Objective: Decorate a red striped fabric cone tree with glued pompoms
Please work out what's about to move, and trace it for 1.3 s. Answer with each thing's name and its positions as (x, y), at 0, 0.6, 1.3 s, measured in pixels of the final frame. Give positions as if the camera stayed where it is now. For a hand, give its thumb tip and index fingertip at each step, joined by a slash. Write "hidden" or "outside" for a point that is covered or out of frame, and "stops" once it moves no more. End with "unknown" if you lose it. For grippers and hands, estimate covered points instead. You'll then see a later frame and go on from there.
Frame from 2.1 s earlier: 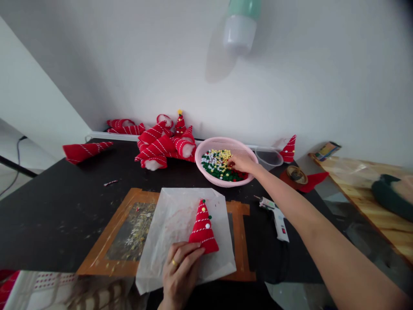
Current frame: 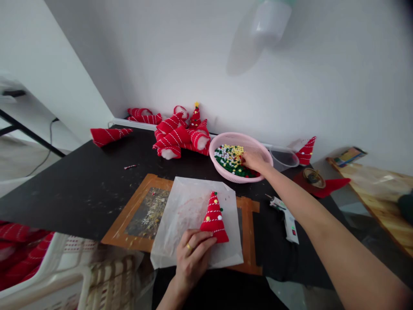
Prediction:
red pompom: hidden (246, 155) (220, 195)
right hand: (239, 163)/(242, 164) (244, 159)/(243, 159) (219, 204)/(219, 206)

